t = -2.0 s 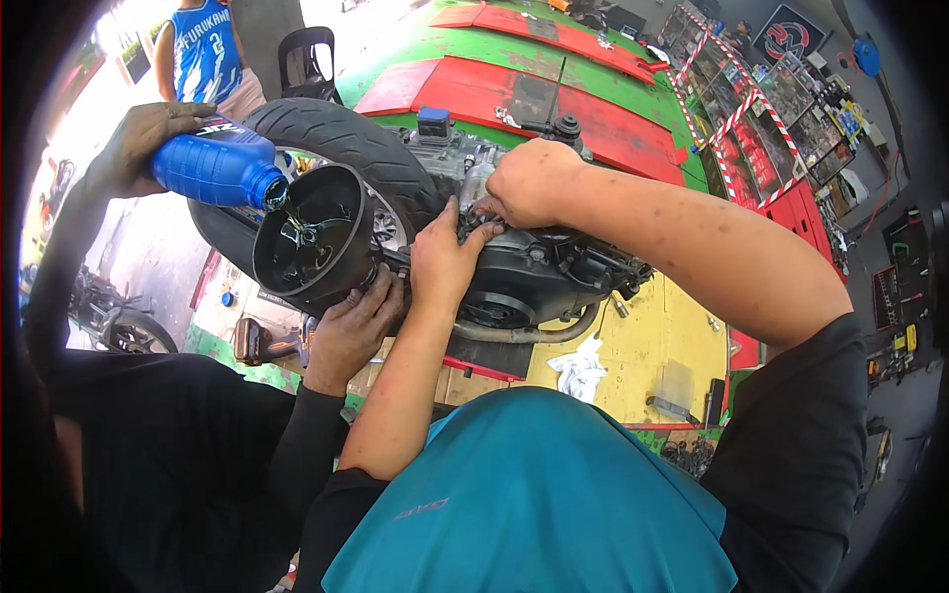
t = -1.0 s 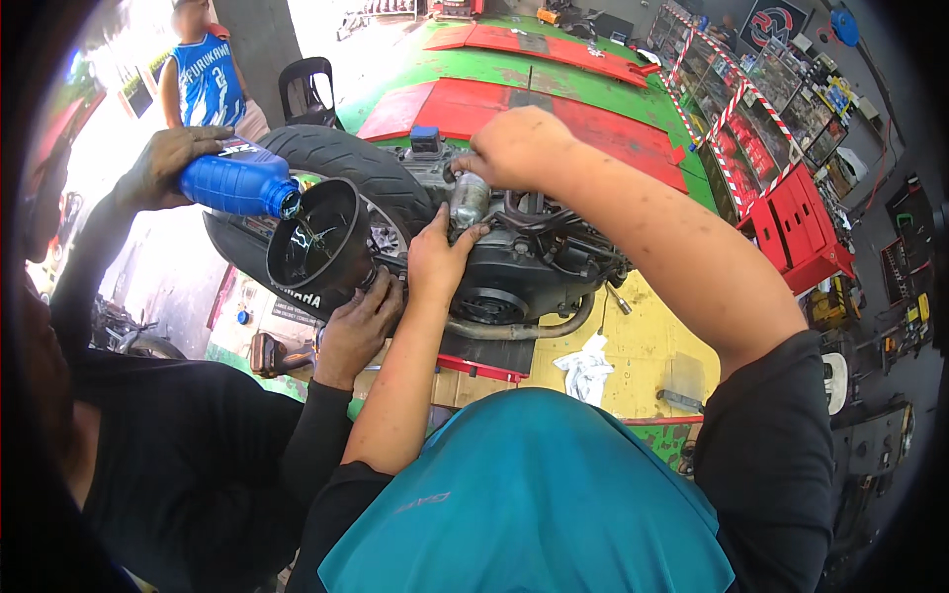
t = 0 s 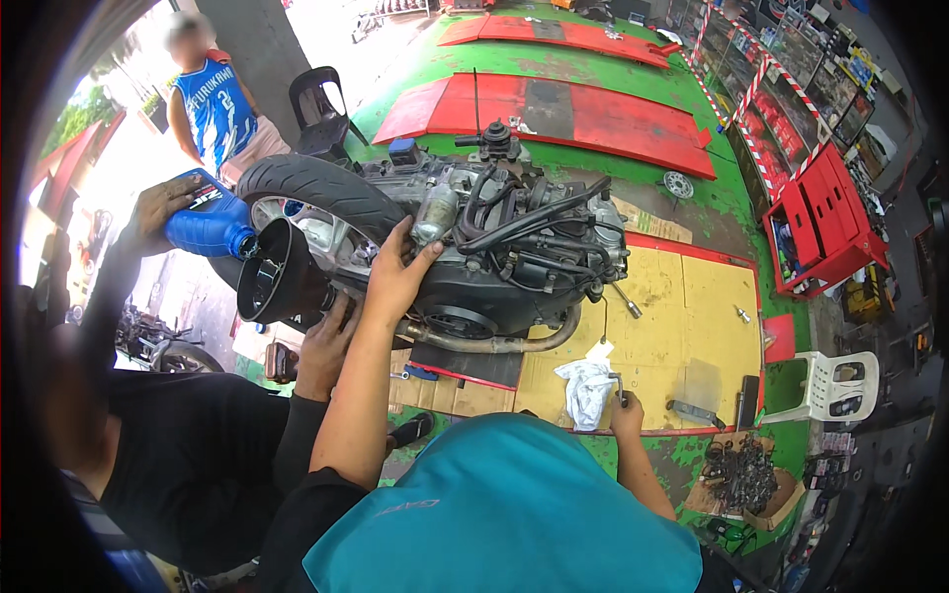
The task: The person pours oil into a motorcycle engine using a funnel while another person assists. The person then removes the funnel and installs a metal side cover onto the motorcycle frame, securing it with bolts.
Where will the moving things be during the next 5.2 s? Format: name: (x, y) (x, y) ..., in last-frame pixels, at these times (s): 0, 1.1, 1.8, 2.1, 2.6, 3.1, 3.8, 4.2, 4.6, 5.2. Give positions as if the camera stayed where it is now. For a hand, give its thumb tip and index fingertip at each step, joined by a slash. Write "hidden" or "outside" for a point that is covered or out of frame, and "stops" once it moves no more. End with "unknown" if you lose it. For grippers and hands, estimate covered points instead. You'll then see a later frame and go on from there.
long black engine cable: (605, 311) (605, 311) (605, 311) (607, 290) (671, 282) (587, 319) (568, 360) (595, 341) (621, 334) (701, 273)
left hand: (435, 246)/(410, 219) (448, 247)/(447, 215) (467, 242)/(457, 221) (463, 220)/(450, 210) (449, 238)/(441, 206) (440, 269)/(432, 227) (465, 331)/(461, 298) (473, 340)/(441, 285) (467, 347)/(432, 306) (455, 306)/(443, 279)
right hand: (615, 398)/(619, 394) (614, 396)/(620, 391) (605, 258)/(629, 223) (610, 235)/(612, 219) (647, 217)/(635, 205) (622, 333)/(605, 314) (608, 383)/(595, 366) (632, 370)/(634, 366) (666, 358)/(667, 350) (714, 276)/(714, 263)

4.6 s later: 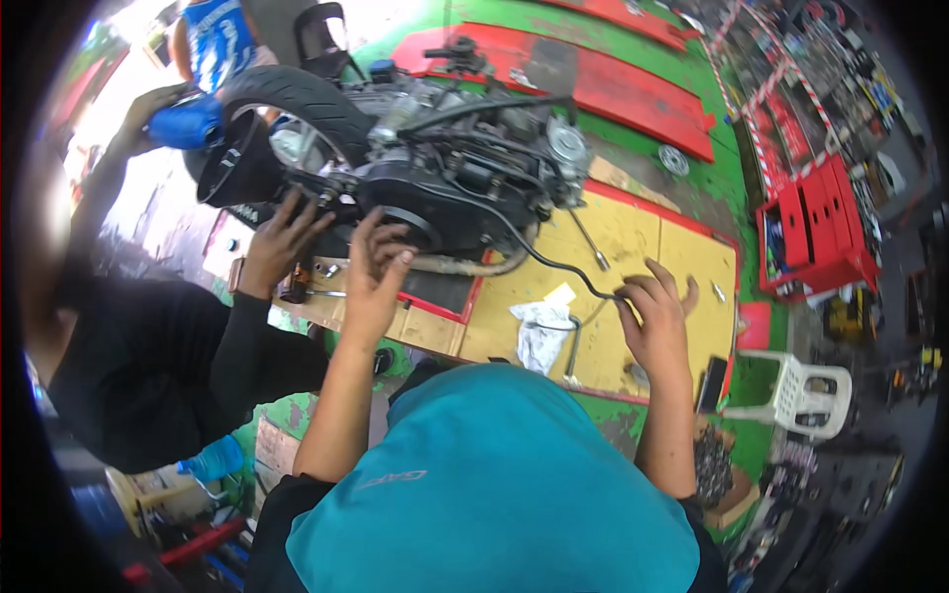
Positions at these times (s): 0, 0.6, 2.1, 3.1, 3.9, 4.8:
long black engine cable: (578, 274) (668, 222) (656, 230) (546, 255) stops
left hand: (407, 254)/(378, 209) (395, 204)/(388, 177) (422, 139)/(417, 132) (414, 165)/(405, 131) (437, 188)/(391, 129) (403, 202)/(396, 177)
right hand: (621, 302)/(624, 294) (684, 225)/(686, 211) (663, 241)/(671, 238) (559, 350)/(579, 315) (534, 371)/(543, 344) (536, 374)/(550, 351)

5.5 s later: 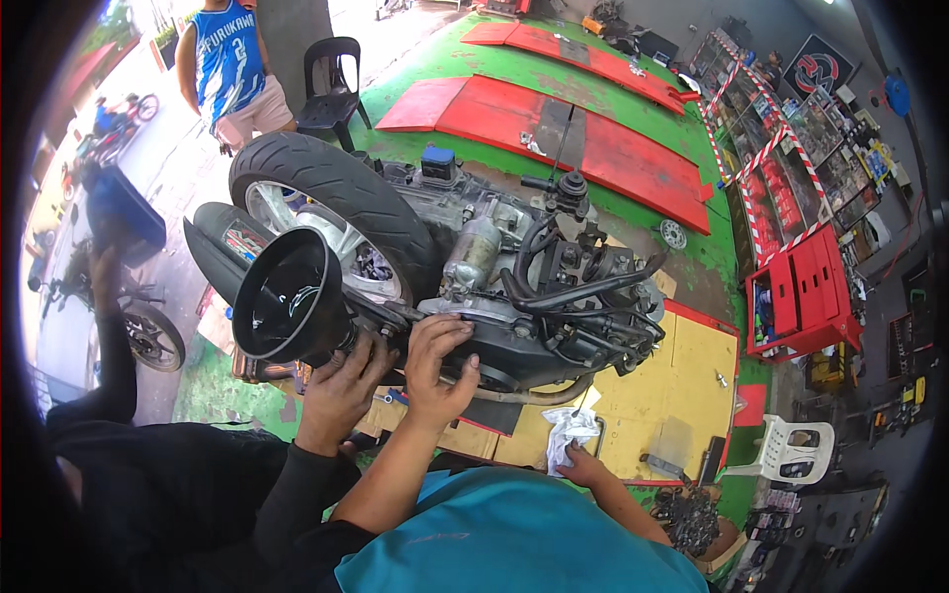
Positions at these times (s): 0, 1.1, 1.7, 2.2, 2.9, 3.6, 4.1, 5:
clear plastic guard with metal bracket: (669, 448) (669, 448) (669, 448) (669, 448) (669, 448) (669, 448) (664, 440) (590, 445)
left hand: (473, 358)/(467, 333) (476, 467)/(472, 458) (454, 496)/(449, 490) (452, 481)/(448, 470) (425, 498)/(425, 490) (568, 499)/(570, 487) (508, 533)/(505, 521) (566, 517)/(558, 508)
right hand: (555, 469)/(564, 444) (591, 466)/(593, 449) (630, 477)/(626, 488) (640, 497)/(625, 510) (582, 579)/(581, 581) (672, 490)/(674, 486) (680, 470)/(670, 467) (593, 501)/(572, 502)

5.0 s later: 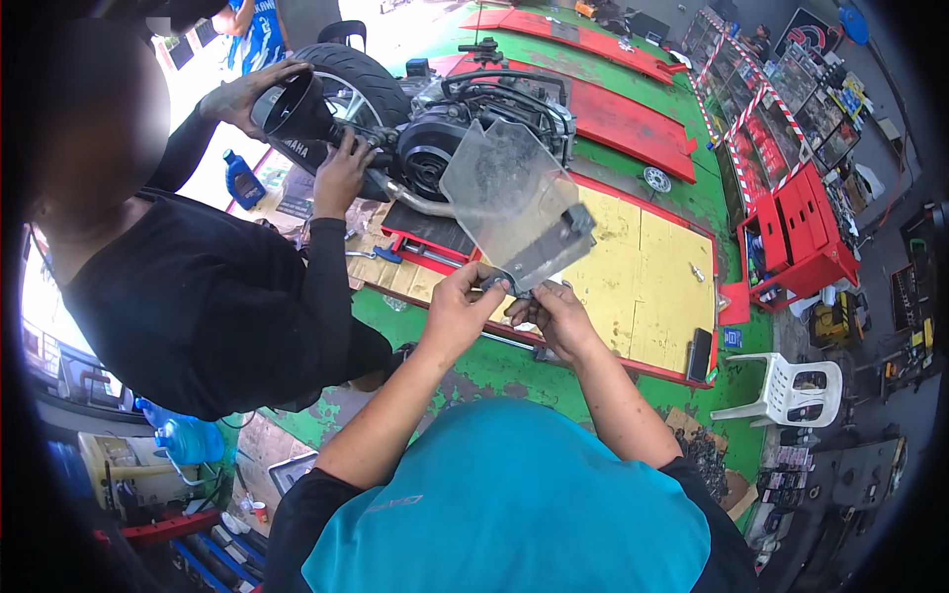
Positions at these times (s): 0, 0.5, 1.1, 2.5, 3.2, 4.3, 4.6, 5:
clear plastic guard with metal bracket: (516, 205) (487, 157) (452, 127) (535, 152) (535, 183) (381, 118) (328, 89) (350, 74)
left hand: (503, 285)/(496, 281) (505, 271)/(502, 234) (481, 219)/(474, 195) (508, 251)/(515, 217) (534, 275)/(499, 233) (409, 198)/(372, 175) (348, 149)/(316, 130) (369, 107)/(349, 106)
right hand: (535, 285)/(515, 291) (517, 249)/(475, 261) (549, 154)/(502, 171) (553, 162)/(551, 156) (564, 200)/(567, 195) (572, 179)/(565, 168) (613, 199)/(602, 195) (635, 224)/(624, 221)

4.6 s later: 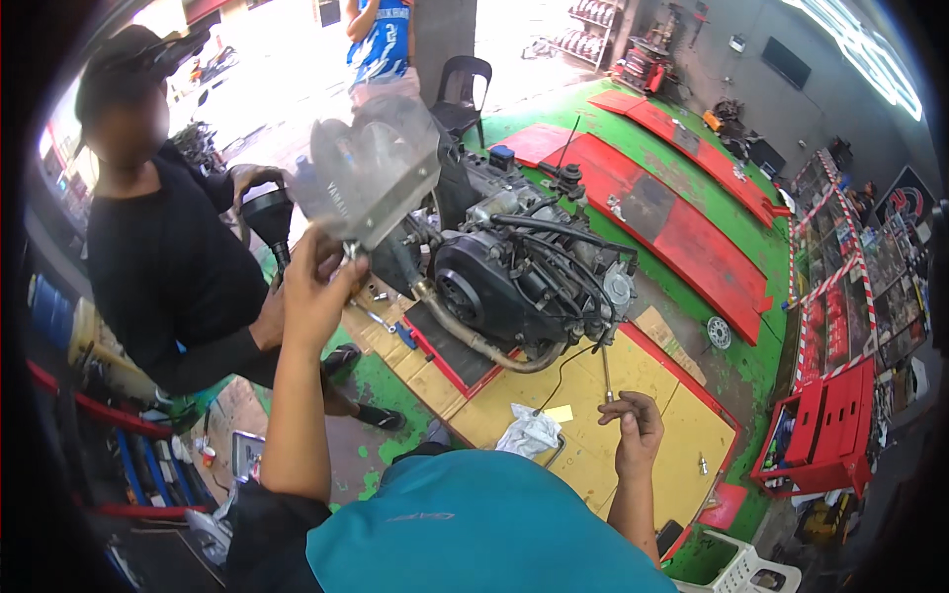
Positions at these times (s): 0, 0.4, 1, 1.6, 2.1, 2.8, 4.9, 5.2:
clear plastic guard with metal bracket: (371, 175) (413, 153) (472, 161) (476, 171) (476, 173) (481, 174) (477, 211) (484, 192)
left hand: (361, 263)/(339, 224) (413, 207)/(398, 193) (456, 221)/(435, 204) (450, 228)/(452, 206) (438, 216)/(452, 209) (424, 215)/(440, 210) (413, 221)/(431, 216) (408, 229)/(425, 217)
right hand: (624, 413)/(621, 395) (638, 439)/(633, 424) (567, 364)/(576, 353) (527, 338)/(545, 327) (440, 228)/(455, 202) (458, 233)/(465, 226) (451, 241)/(462, 225) (452, 243)/(461, 227)

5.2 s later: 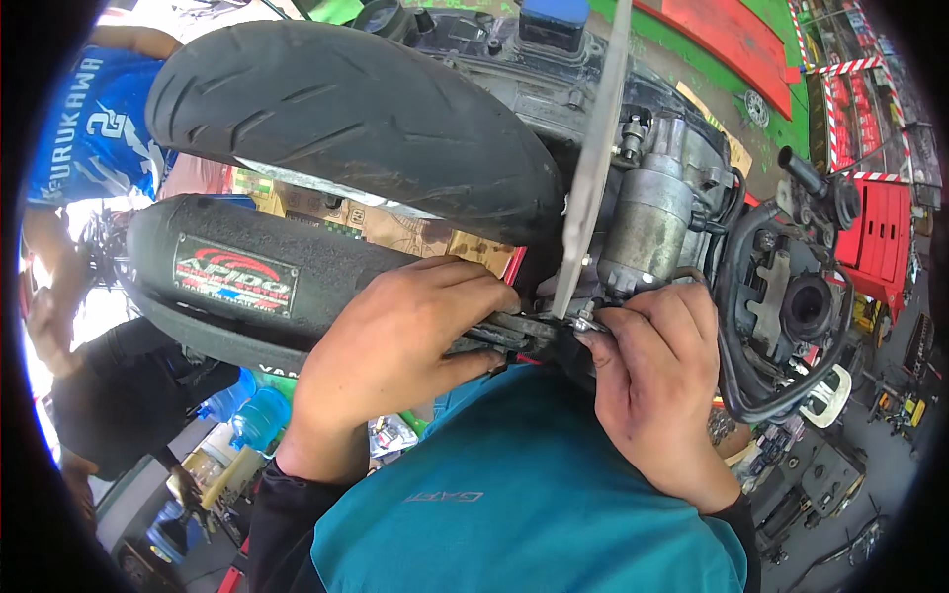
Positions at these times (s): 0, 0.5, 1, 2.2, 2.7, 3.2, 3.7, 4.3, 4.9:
clear plastic guard with metal bracket: (593, 163) (597, 145) (597, 141) (590, 141) (628, 166) (631, 165) (571, 127) (272, 199) (335, 238)
left hand: (486, 353)/(502, 307) (483, 342)/(501, 301) (486, 340)/(503, 303) (487, 310)/(498, 291) (479, 303)/(493, 288) (477, 295)/(494, 277) (570, 297)/(527, 271) (380, 378)/(433, 318) (415, 394)/(456, 364)
right hand: (593, 344)/(605, 317) (600, 326)/(610, 309) (601, 324)/(613, 307) (591, 328)/(602, 306) (589, 331)/(598, 317) (590, 330)/(589, 303) (594, 328)/(586, 296) (685, 120)/(689, 101) (630, 126)/(639, 125)

